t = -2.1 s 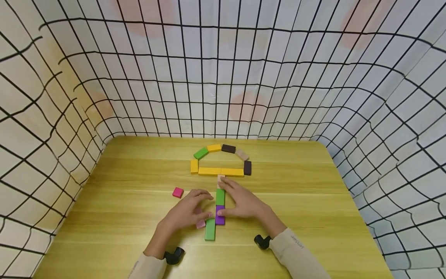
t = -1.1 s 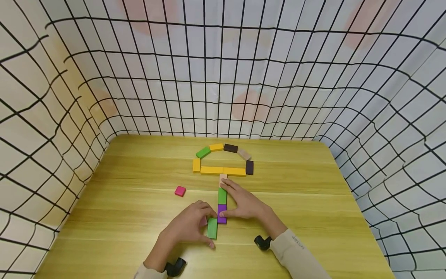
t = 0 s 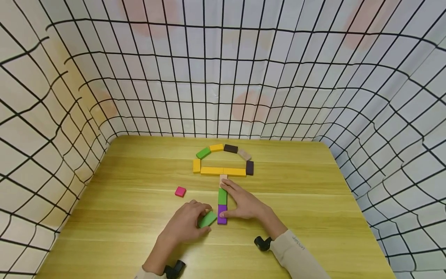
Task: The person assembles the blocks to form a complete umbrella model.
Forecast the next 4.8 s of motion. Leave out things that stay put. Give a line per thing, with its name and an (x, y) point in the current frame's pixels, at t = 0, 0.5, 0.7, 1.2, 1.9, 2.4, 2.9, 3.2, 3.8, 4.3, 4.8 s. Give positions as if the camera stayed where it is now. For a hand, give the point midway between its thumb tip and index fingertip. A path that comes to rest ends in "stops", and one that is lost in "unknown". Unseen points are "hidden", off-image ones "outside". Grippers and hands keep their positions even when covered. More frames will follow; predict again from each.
light green rectangular block: (207, 219) (205, 218) (204, 217) (208, 226) (212, 231) stops
left hand: (214, 219) (212, 217) (213, 218) (217, 226) (220, 231) (221, 230) (221, 230) (221, 228) (207, 216) (196, 216) (197, 217)

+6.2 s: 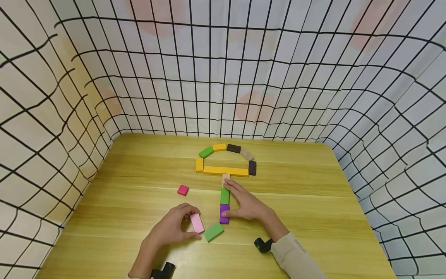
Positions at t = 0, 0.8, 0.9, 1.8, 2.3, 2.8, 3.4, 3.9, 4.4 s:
small magenta square block: (183, 190) (183, 190) (183, 190) (183, 190) (183, 190) (184, 190) (193, 200) (194, 207) hidden
left hand: (204, 224) (204, 226) (204, 226) (193, 197) (188, 190) (189, 191) (197, 201) (199, 206) unknown

